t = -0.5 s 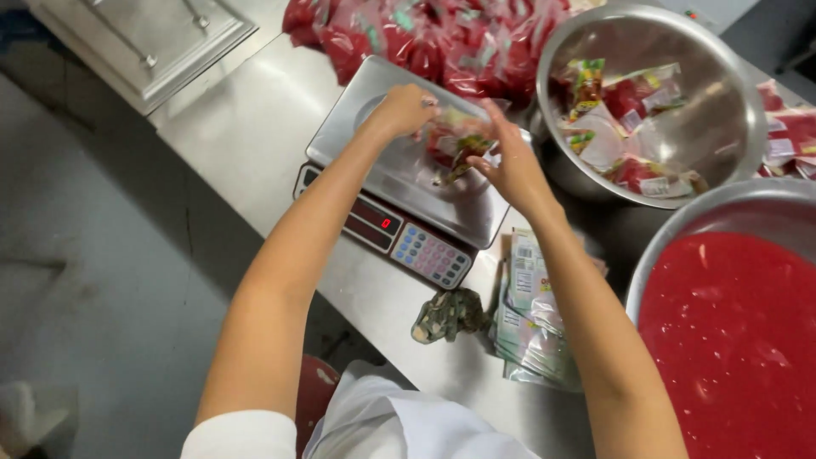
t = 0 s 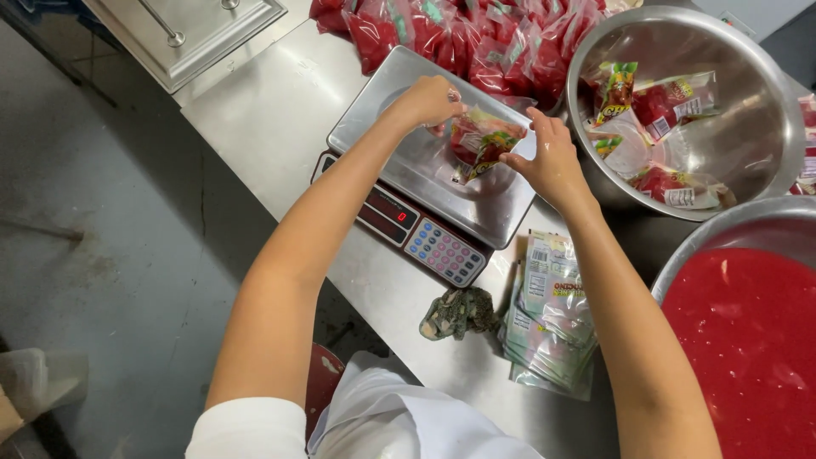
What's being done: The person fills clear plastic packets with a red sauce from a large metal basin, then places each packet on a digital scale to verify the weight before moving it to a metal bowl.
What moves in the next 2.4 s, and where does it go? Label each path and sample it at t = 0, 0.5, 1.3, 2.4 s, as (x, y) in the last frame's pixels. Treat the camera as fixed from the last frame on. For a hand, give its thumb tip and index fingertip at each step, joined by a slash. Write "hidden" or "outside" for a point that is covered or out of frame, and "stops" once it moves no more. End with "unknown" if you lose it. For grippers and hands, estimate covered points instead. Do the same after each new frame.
filled printed packet of red sauce: (483, 142) (478, 140) (717, 113) (750, 146)
empty printed plastic packet: (556, 283) (556, 283) (556, 283) (562, 322)
left hand: (466, 109)/(455, 109) (458, 112)/(451, 101) (371, 122)/(370, 116) (545, 312)/(563, 302)
right hand: (503, 158)/(528, 111) (480, 157)/(505, 118) (750, 99)/(733, 103) (612, 331)/(613, 317)

